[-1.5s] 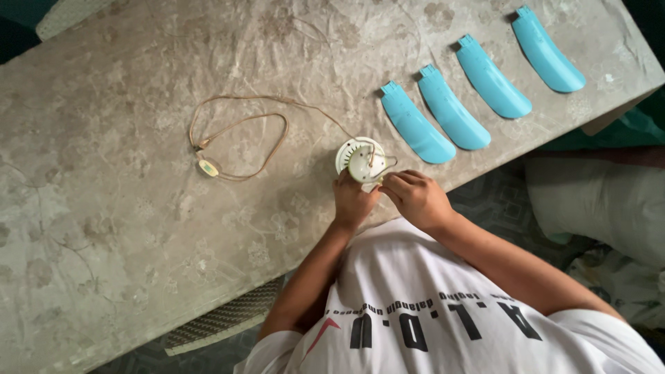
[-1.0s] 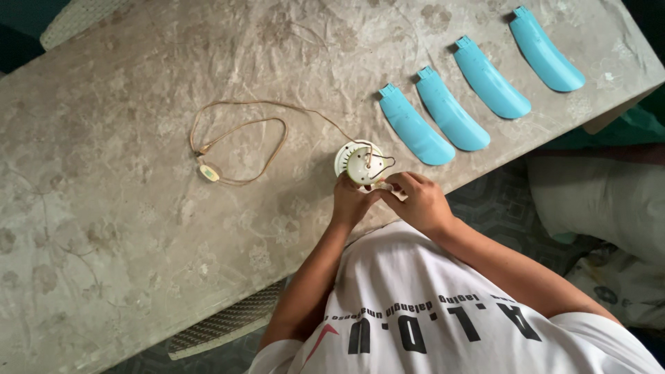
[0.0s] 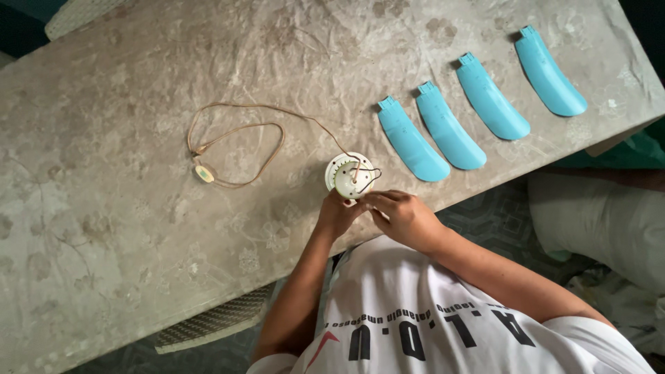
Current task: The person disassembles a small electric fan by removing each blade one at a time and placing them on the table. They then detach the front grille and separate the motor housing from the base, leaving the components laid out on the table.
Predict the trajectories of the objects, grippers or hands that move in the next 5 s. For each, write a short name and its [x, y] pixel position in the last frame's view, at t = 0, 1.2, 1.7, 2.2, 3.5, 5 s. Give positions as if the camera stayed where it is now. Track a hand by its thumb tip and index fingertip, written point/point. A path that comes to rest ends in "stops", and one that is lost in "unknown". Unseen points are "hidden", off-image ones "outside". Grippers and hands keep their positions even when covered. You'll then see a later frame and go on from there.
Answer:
white and green fan motor body with cord: [350, 176] [344, 179] [342, 178] [343, 179] [339, 205] [345, 190]
left hand: [368, 204]/[363, 190] [365, 203]/[357, 187] [362, 205]/[357, 191] [367, 204]/[360, 189] [360, 224]/[333, 218] [365, 218]/[357, 210]
right hand: [374, 213]/[364, 199] [373, 209]/[357, 205] [364, 215]/[351, 205] [370, 218]/[352, 212] [362, 221]/[360, 211] [355, 217]/[358, 206]

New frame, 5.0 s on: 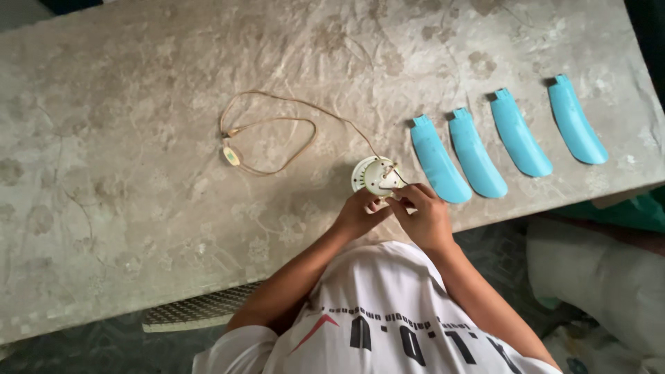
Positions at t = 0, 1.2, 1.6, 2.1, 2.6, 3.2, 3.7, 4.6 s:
white and green fan motor body with cord: [378, 177] [391, 168] [381, 171] [361, 171] [353, 174] [359, 171] [371, 165] [385, 159]
left hand: [389, 209]/[381, 201] [406, 194]/[398, 180] [390, 203]/[390, 186] [377, 201]/[378, 195] [364, 212]/[363, 202] [366, 204]/[366, 194] [352, 188]/[348, 184] [380, 190]/[351, 174]
right hand: [390, 199]/[395, 190] [426, 190]/[413, 184] [402, 192]/[389, 184] [381, 203]/[370, 190] [364, 207]/[364, 195] [371, 198]/[370, 190] [376, 194]/[379, 183] [413, 179]/[411, 167]

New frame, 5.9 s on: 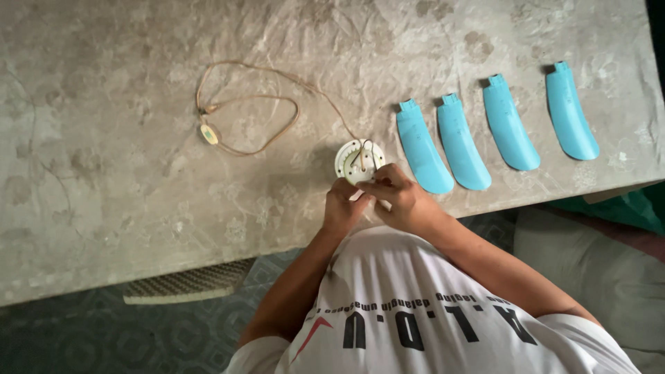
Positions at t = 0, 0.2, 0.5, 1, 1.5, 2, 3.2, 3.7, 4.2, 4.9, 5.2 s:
white and green fan motor body with cord: [361, 163] [359, 163] [352, 166] [356, 163] [366, 158] [382, 150] [389, 145] [379, 146] [369, 145] [339, 156] [351, 158]
small screwdriver with yellow and clear handle: hidden hidden hidden hidden hidden hidden hidden hidden [426, 165] [377, 172] hidden
left hand: [372, 194]/[367, 180] [369, 192]/[364, 178] [365, 197]/[362, 184] [364, 197]/[360, 185] [375, 192]/[368, 174] [388, 179]/[381, 165] [387, 181]/[381, 169] [371, 183]/[358, 163] [374, 154]/[363, 133] [349, 160]/[336, 148] [343, 169]/[324, 143]
right hand: [379, 202]/[362, 188] [364, 195]/[367, 184] [371, 203]/[358, 193] [365, 199]/[354, 194] [371, 191]/[372, 180] [385, 182]/[385, 174] [397, 184]/[390, 178] [386, 187]/[378, 175] [440, 162]/[441, 157] [367, 190]/[376, 162] [339, 193]/[346, 146]

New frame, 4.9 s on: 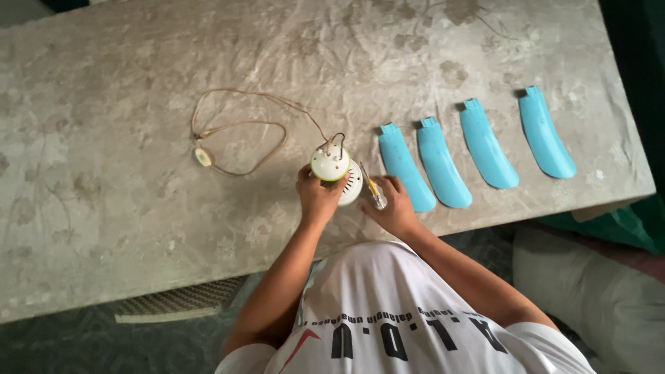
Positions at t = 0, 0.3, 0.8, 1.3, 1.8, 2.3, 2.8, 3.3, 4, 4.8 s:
white and green fan motor body with cord: [336, 173] [349, 175] [353, 173] [366, 175] [369, 171] [368, 179] [371, 182] [371, 190] [385, 181] [372, 144]
round white vented fan cover: hidden hidden hidden [329, 192] [332, 196] [332, 196] [334, 198] [330, 203] [334, 196] [329, 210]
left hand: [347, 178]/[334, 166] [340, 186]/[323, 161] [310, 178]/[332, 161] [321, 177]/[341, 159] [324, 176]/[343, 159] [326, 178]/[348, 162] [329, 180]/[349, 165] [331, 174]/[352, 164] [319, 174]/[339, 161] [319, 197]/[318, 187]
right hand: [364, 206]/[373, 179] [336, 209]/[344, 163] [334, 211]/[349, 160] [346, 210]/[358, 159] [351, 208]/[359, 160] [351, 213]/[363, 162] [354, 218]/[362, 165] [356, 225]/[357, 170] [365, 220]/[369, 160] [367, 171]/[362, 154]

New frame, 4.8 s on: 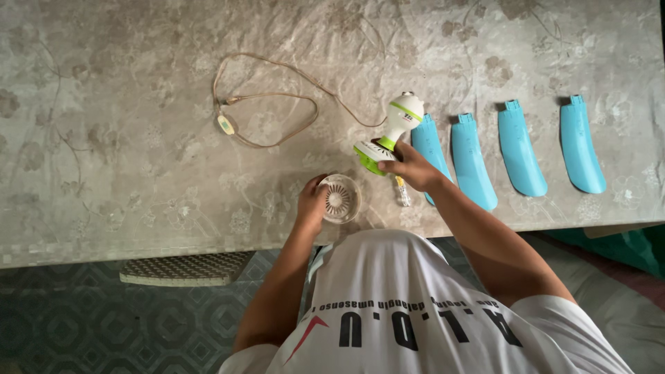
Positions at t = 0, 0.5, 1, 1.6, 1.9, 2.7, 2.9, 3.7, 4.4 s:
white and green fan motor body with cord: [389, 137] [378, 143] [374, 151] [369, 152] [369, 146] [366, 145] [366, 147] [365, 155] [362, 159]
left hand: [327, 185]/[326, 175] [342, 165]/[333, 150] [343, 168]/[343, 152] [344, 168]/[345, 156] [346, 164]/[344, 154] [356, 173]/[340, 153] [355, 177]/[340, 154] [348, 182]/[340, 159] [348, 175]/[338, 156]
right hand: [380, 165]/[377, 146] [364, 175]/[369, 147] [358, 180]/[371, 152] [360, 174]/[372, 149] [363, 162]/[376, 142] [370, 157]/[374, 142] [364, 169]/[372, 142] [360, 186]/[375, 149] [360, 191]/[370, 153]

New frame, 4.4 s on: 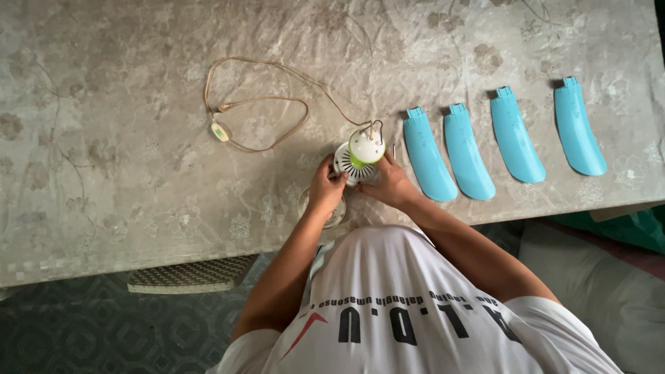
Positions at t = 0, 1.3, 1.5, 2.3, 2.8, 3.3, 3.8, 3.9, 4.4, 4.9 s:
white and green fan motor body with cord: [361, 157] [366, 145] [364, 138] [364, 138] [364, 138] [364, 138] [364, 138] [364, 138] [364, 138] [356, 137]
round white vented fan cover: [323, 208] [323, 208] [323, 208] [323, 208] [342, 192] [352, 189] [381, 190] [376, 189] [376, 199] [363, 200]
left hand: [347, 174]/[336, 154] [356, 168]/[346, 141] [380, 208]/[371, 200] [343, 174]/[339, 170] [325, 177]/[320, 161] [333, 178]/[335, 178] [356, 183]/[356, 187] [351, 183]/[353, 188] [368, 182]/[344, 157] [366, 141]/[362, 133]
right hand: [361, 189]/[368, 150] [428, 189]/[429, 171] [434, 187]/[436, 171] [421, 193]/[421, 181] [410, 193]/[409, 182] [419, 197]/[419, 185] [424, 196]/[419, 175] [434, 191]/[428, 173] [444, 182]/[440, 168] [431, 185]/[426, 170]

